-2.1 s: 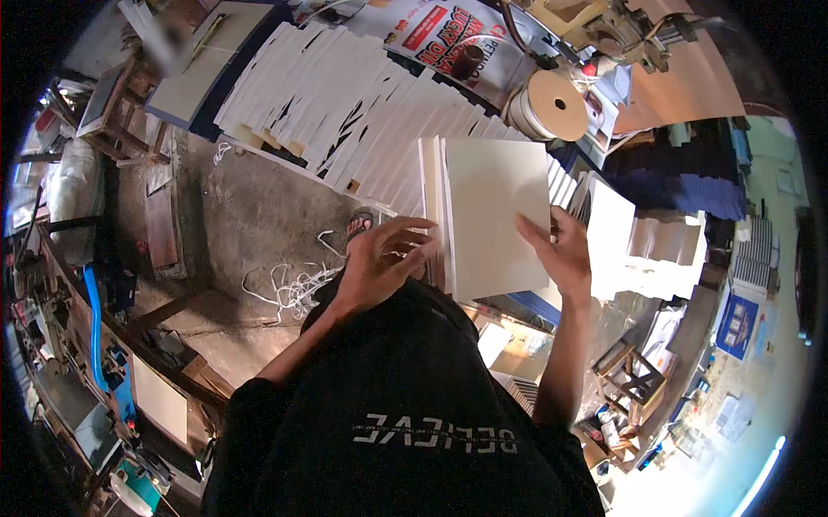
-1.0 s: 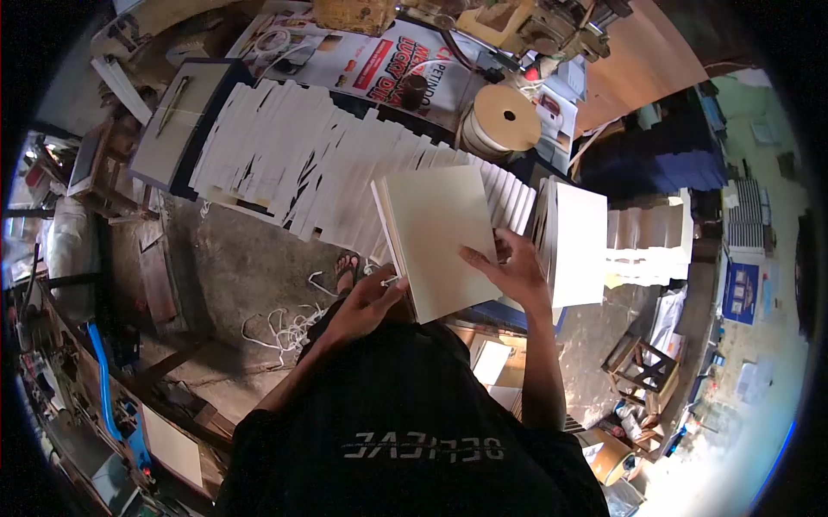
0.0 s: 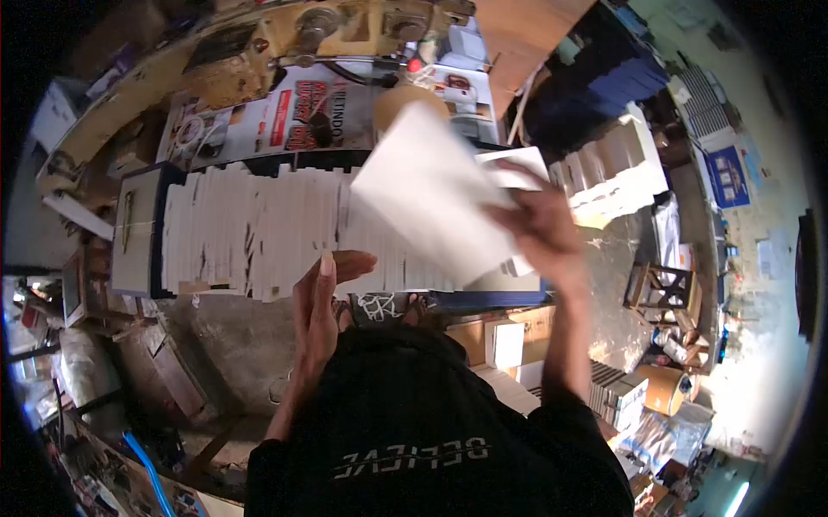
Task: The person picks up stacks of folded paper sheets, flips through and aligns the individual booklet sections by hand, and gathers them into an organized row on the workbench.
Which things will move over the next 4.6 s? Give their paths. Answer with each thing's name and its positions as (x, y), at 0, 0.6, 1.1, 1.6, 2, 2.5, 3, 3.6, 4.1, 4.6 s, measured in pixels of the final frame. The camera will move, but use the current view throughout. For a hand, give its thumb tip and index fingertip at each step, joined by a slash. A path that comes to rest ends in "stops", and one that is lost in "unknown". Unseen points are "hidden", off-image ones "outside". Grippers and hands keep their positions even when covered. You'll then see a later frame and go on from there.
bundle of folded white booklet sections: (433, 194) (522, 199) (536, 203) (517, 213) (443, 168) (86, 246) (139, 258) (151, 240) (161, 261) (161, 261)
left hand: (325, 259)/(363, 257) (363, 258)/(369, 255) (524, 239)/(504, 211) (523, 250)/(473, 232) (415, 255)/(360, 175) (78, 277)/(66, 246) (117, 285)/(134, 275) (125, 270)/(146, 279) (96, 266)/(94, 267) (124, 249)/(131, 248)
right hand: (498, 219)/(496, 176) (512, 255)/(536, 216) (562, 221)/(563, 216) (530, 272)/(539, 260) (507, 224)/(544, 139) (125, 209)/(84, 210) (152, 226)/(127, 239) (135, 213)/(150, 208) (123, 231)/(120, 194) (134, 233)/(138, 194)

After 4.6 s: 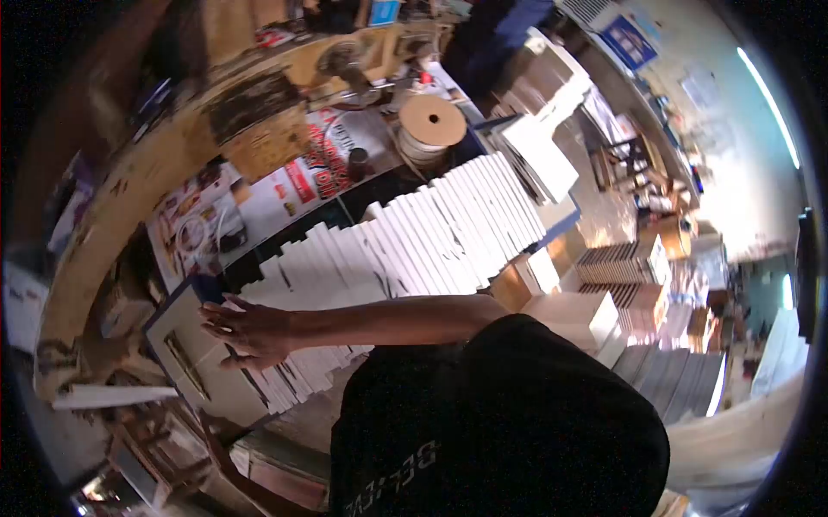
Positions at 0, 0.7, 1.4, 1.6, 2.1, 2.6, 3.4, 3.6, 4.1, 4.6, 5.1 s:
bundle of folded white booklet sections: (538, 158) (528, 154) (552, 167) (583, 183) (623, 314) (608, 338) stops
left hand: (193, 396)/(195, 391) (508, 214)/(488, 197) (566, 175)/(547, 177) (588, 192)/(563, 189) (599, 142)/(593, 113) (515, 176)/(509, 157) (503, 164)/(482, 162) (481, 155)/(464, 154) (495, 154)/(482, 152) (477, 136)/(462, 145) (445, 153)/(444, 177)
right hand: (230, 366)/(205, 323) (544, 177)/(555, 168) (557, 177)/(556, 177) (592, 192)/(584, 198) (623, 332)/(619, 330) (579, 276)/(574, 265) (558, 242)/(572, 236) (550, 266)/(540, 266) (536, 250)/(518, 248) (527, 220)/(549, 204) (516, 272)/(501, 267)

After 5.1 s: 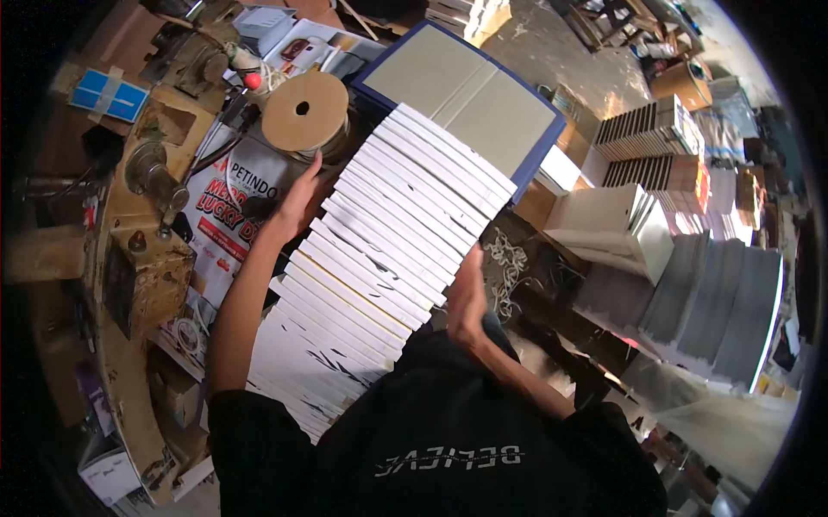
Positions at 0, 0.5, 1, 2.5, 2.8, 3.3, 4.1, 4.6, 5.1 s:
left hand: (324, 153)/(350, 169) (331, 168)/(356, 172) (172, 371)/(167, 347) (247, 449)/(246, 438) (219, 440)/(206, 438) (227, 355)/(186, 339) (429, 296)/(388, 280) (463, 282)/(431, 261) (494, 247)/(480, 212)
right hand: (487, 253)/(475, 238) (475, 257)/(468, 235) (381, 357)/(399, 297) (485, 351)/(489, 345) (485, 347)/(490, 351) (597, 259)/(598, 267) (633, 238)/(658, 234) (646, 243)/(646, 241) (651, 235)/(655, 239)

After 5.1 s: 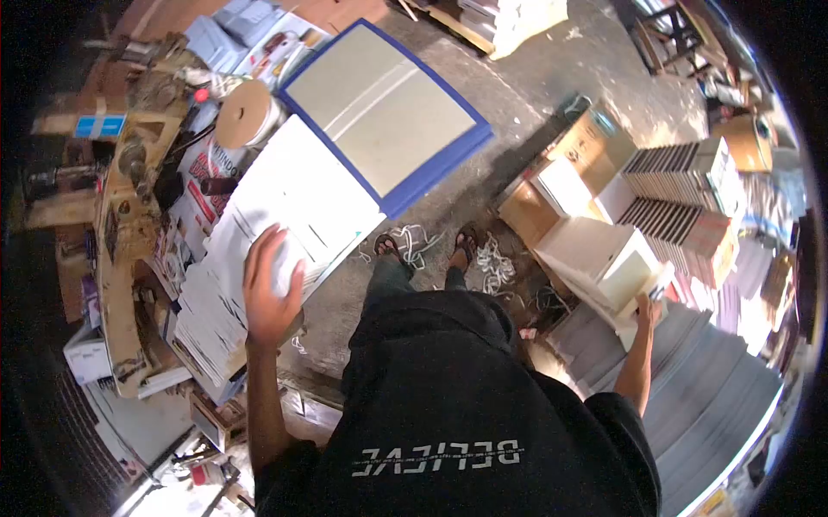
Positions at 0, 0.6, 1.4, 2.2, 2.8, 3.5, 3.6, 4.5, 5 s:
bundle of folded white booklet sections: (647, 300) (575, 215) (306, 178) (277, 165) (248, 193) (468, 214) (470, 230) (341, 198) (305, 168)
left hand: (296, 263)/(283, 232) (300, 234)/(297, 197) (286, 255)/(283, 215) (283, 232)/(285, 215) (288, 221)/(287, 205) (317, 175)/(350, 154) (319, 179)/(345, 166) (276, 207)/(279, 192) (269, 229)/(270, 211)
right hand: (638, 292)/(643, 299) (597, 262)/(622, 226) (332, 182)/(339, 152) (306, 184)/(311, 126) (281, 267)/(261, 197) (469, 262)/(517, 215) (473, 270)/(517, 229) (378, 232)/(384, 180) (321, 184)/(333, 137)

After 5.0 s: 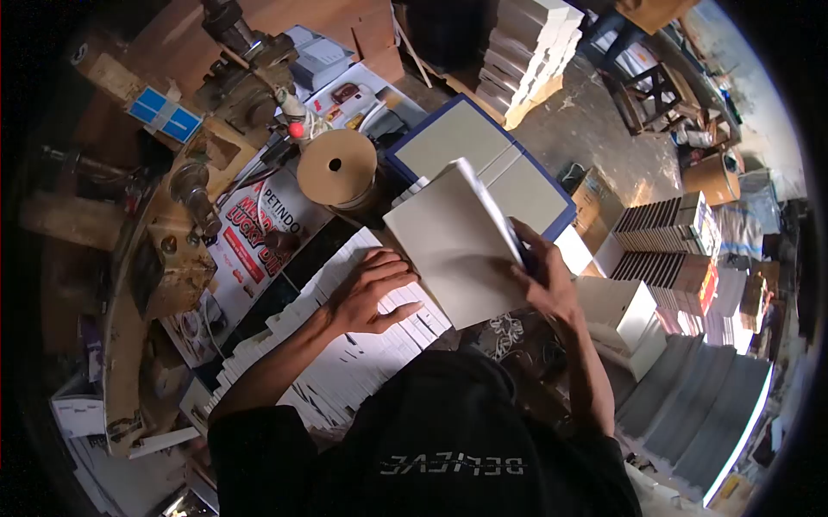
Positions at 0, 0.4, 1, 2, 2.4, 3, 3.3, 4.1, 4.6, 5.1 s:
bundle of folded white booklet sections: (458, 246) (418, 247) (407, 253) (420, 275) stops
stack of blue-edged grey book covers: (492, 165) (492, 165) (492, 165) (492, 165) (492, 165) (518, 181) (509, 185) (495, 195) (485, 187) (479, 188)
left hand: (416, 303)/(412, 284) (419, 284)/(417, 274) (388, 226)/(377, 210) (442, 197)/(421, 188) (425, 190)/(405, 190) (459, 158)/(431, 139) (448, 155)/(417, 139) (446, 153)/(411, 143) (395, 154)/(386, 195) (410, 167)/(424, 197)
right hand: (506, 266)/(512, 225) (470, 293)/(468, 230) (416, 292)/(434, 243) (545, 235)/(499, 243) (528, 245)/(506, 254) (541, 207)/(566, 216) (540, 220)/(564, 224) (560, 209)/(556, 211) (510, 152)/(523, 133) (493, 154)/(506, 149)

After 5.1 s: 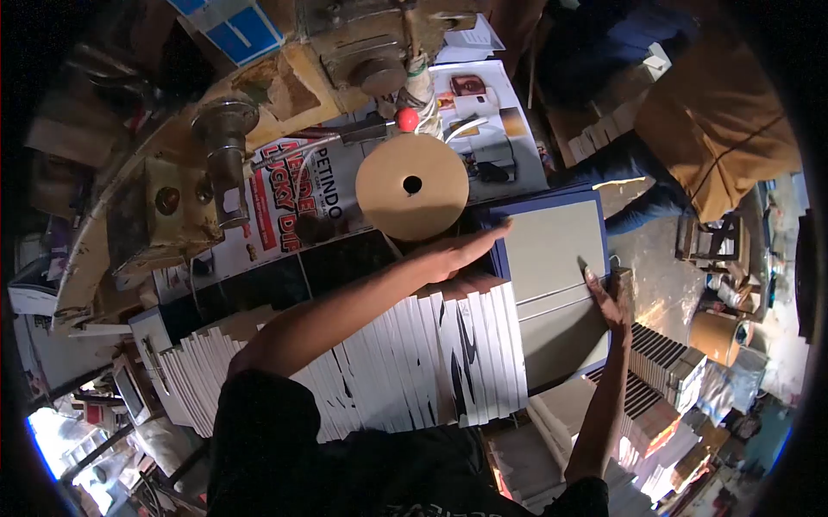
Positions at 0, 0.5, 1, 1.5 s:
left hand: (508, 236)/(496, 265) (518, 204)/(508, 202) (523, 320)/(492, 285) (459, 250)/(473, 245)
right hand: (589, 272)/(597, 261) (584, 280)/(585, 265) (532, 350)/(600, 325) (459, 371)/(521, 346)

